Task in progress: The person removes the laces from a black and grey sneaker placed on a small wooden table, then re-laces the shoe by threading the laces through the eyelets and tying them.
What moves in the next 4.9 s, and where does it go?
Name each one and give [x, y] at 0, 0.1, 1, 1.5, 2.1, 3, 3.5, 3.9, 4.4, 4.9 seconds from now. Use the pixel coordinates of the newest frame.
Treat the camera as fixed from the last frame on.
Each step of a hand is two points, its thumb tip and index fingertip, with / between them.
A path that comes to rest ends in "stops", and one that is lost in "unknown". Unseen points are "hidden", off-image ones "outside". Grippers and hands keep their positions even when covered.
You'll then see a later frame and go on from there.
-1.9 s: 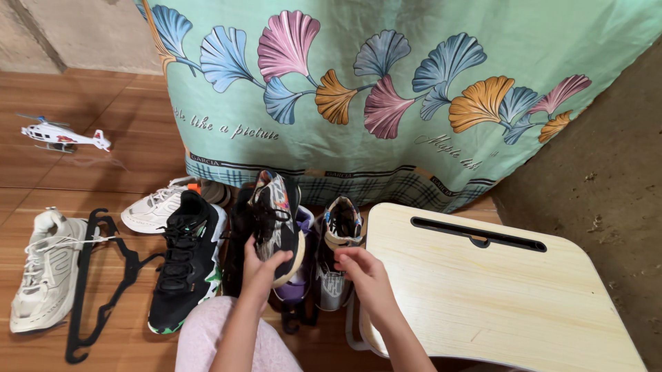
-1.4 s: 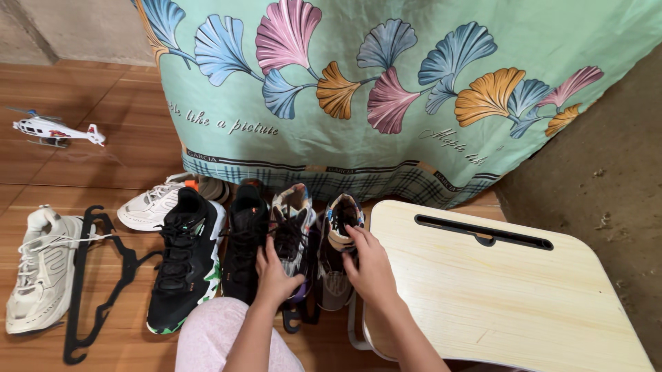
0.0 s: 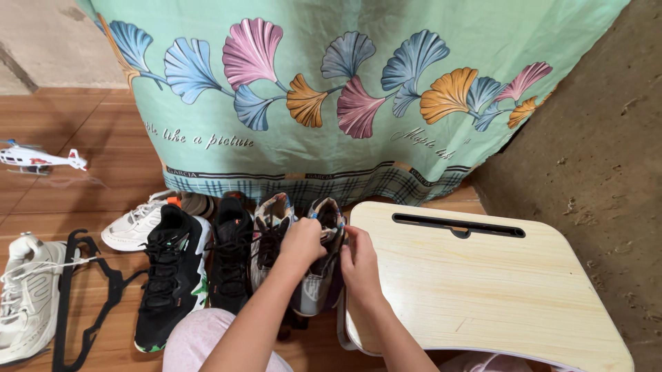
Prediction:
black and grey sneaker: [322, 254] [321, 252] [412, 256] [412, 251] [420, 241] [442, 219] [445, 225] stops
black shoelace: hidden hidden hidden hidden [384, 211] [391, 280] [393, 286] [394, 256] [395, 270] [390, 266]
left hand: [321, 251]/[313, 238] [317, 245]/[311, 234] [413, 246]/[399, 233] [405, 203]/[398, 212] [373, 228]/[364, 226] [388, 333]/[380, 334] [389, 342]/[377, 346] [378, 260]/[387, 270] [393, 292]/[390, 298] [387, 250]/[395, 259]
right hand: [345, 245]/[346, 227] [346, 244]/[348, 227] [422, 257]/[433, 240] [373, 296]/[427, 249] [396, 288]/[443, 248] [405, 262]/[408, 243] [390, 264]/[402, 251] [386, 280]/[397, 270] [405, 258]/[401, 260] [375, 297]/[377, 298]

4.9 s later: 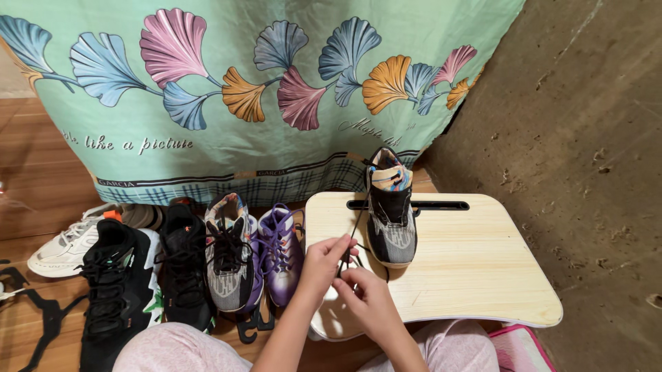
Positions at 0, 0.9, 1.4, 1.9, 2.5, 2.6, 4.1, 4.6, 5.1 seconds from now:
black shoelace: [350, 253] [348, 255] [362, 275] [355, 274] [364, 274] [365, 274] [346, 265] [369, 227] [366, 264]
left hand: [345, 239]/[354, 246] [346, 239]/[355, 249] [354, 285]/[352, 288] [345, 247]/[353, 260] [355, 272]/[354, 276] [355, 281]/[353, 285] [364, 207]/[368, 221] [390, 126]/[391, 137] [366, 150]/[365, 162]
right hand: [338, 285]/[340, 286] [339, 281]/[341, 281] [368, 235]/[359, 237] [351, 278]/[349, 288] [378, 230]/[369, 234] [373, 225]/[369, 228] [357, 238]/[353, 245] [381, 203]/[377, 208] [454, 215]/[447, 217]

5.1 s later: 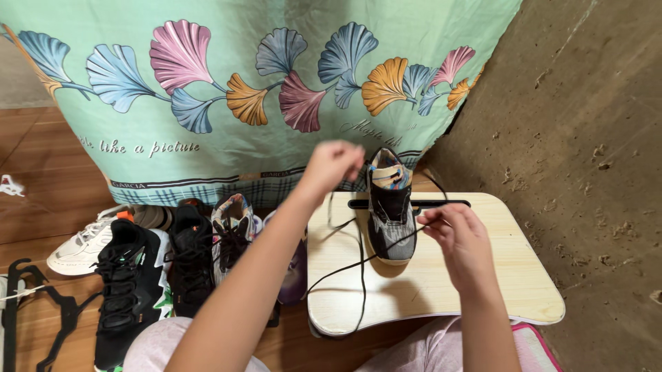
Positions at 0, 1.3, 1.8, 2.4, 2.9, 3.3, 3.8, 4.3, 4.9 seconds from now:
black shoelace: [364, 259] [394, 274] [414, 271] [400, 280] [400, 274] [389, 267] [425, 236] [426, 235] [415, 260]
left hand: [362, 149]/[361, 160] [353, 239]/[348, 238] [385, 214]/[385, 207] [372, 255]/[373, 239] [388, 295]/[377, 287] [355, 293]/[347, 286] [326, 265]/[325, 260] [295, 264]/[292, 265] [351, 258]/[350, 256]
right hand: [449, 210]/[442, 213] [470, 261]/[468, 252] [445, 266]/[447, 261] [439, 260]/[437, 253] [421, 244]/[403, 252] [472, 215]/[457, 224] [542, 197]/[526, 204] [539, 206]/[524, 211] [442, 227]/[455, 217]

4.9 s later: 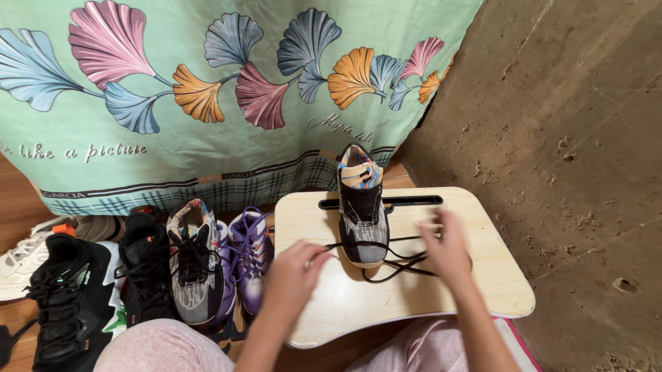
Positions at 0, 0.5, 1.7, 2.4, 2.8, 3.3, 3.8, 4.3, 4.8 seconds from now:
black shoelace: [393, 258] [391, 268] [405, 268] [404, 268] [403, 267] [402, 268] [398, 274] [416, 270] [402, 267]
left hand: [329, 261]/[327, 259] [377, 227]/[375, 225] [357, 233]/[347, 221] [357, 233]/[346, 222] [357, 233]/[346, 221] [356, 233]/[346, 222] [355, 231]/[350, 221] [339, 241]/[335, 243] [344, 252]/[347, 259]
right hand: [418, 223]/[431, 212] [387, 234]/[380, 225] [369, 218]/[373, 213] [368, 218]/[372, 213] [367, 220]/[369, 215] [364, 223]/[366, 218] [361, 222]/[361, 218] [356, 237]/[356, 223] [338, 288]/[338, 278]

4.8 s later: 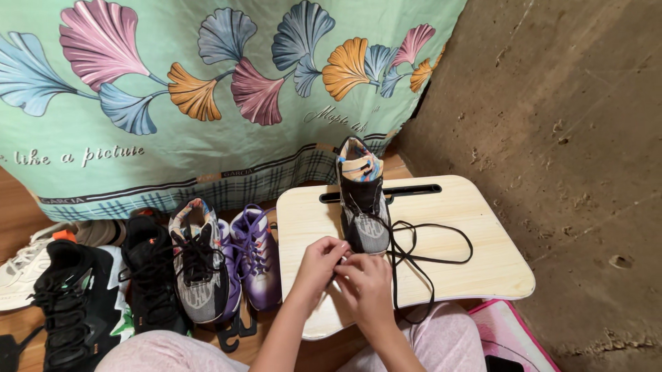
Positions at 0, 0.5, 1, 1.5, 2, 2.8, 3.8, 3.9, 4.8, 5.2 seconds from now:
left hand: [345, 243]/[349, 249] [348, 276]/[349, 281] [343, 247]/[346, 252] [339, 243]/[348, 251] [340, 250]/[342, 259] [336, 255]/[341, 258] [340, 244]/[345, 251] [335, 239]/[343, 246] [339, 243]/[345, 249] [338, 245]/[342, 255]
right hand: [342, 278]/[341, 268] [350, 237]/[358, 243] [353, 240]/[355, 242] [337, 262]/[339, 266] [346, 237]/[347, 244] [352, 239]/[352, 237] [347, 236]/[347, 240] [339, 248]/[339, 253] [334, 265]/[337, 266] [346, 237]/[347, 243]

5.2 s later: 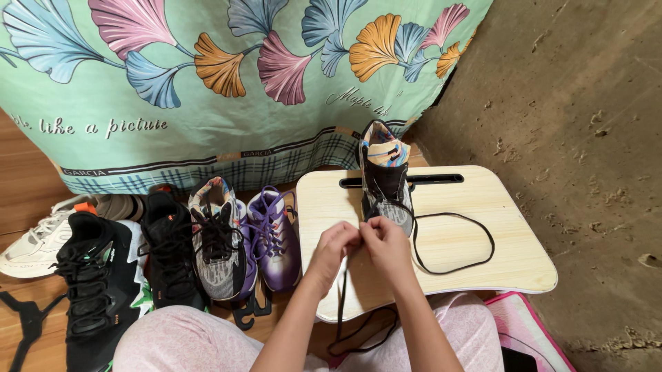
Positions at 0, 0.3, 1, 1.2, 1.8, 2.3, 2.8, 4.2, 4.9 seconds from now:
black shoelace: [415, 236] [415, 229] [408, 225] [406, 226] [412, 242] [412, 220] [357, 201] [355, 286] [355, 286]
left hand: [354, 231]/[358, 241] [358, 228]/[364, 235] [339, 212]/[337, 203] [341, 211]/[338, 202] [414, 216]/[409, 209] [360, 177]/[360, 178] [280, 135]/[277, 138] [506, 309]/[510, 304] [504, 313]/[507, 308]
right hand: [362, 223]/[363, 229] [350, 251]/[354, 252] [419, 222]/[423, 214] [413, 217]/[415, 213] [429, 212]/[430, 211] [411, 227]/[423, 210] [406, 236]/[406, 223] [473, 365]/[521, 370] [472, 364]/[520, 369]

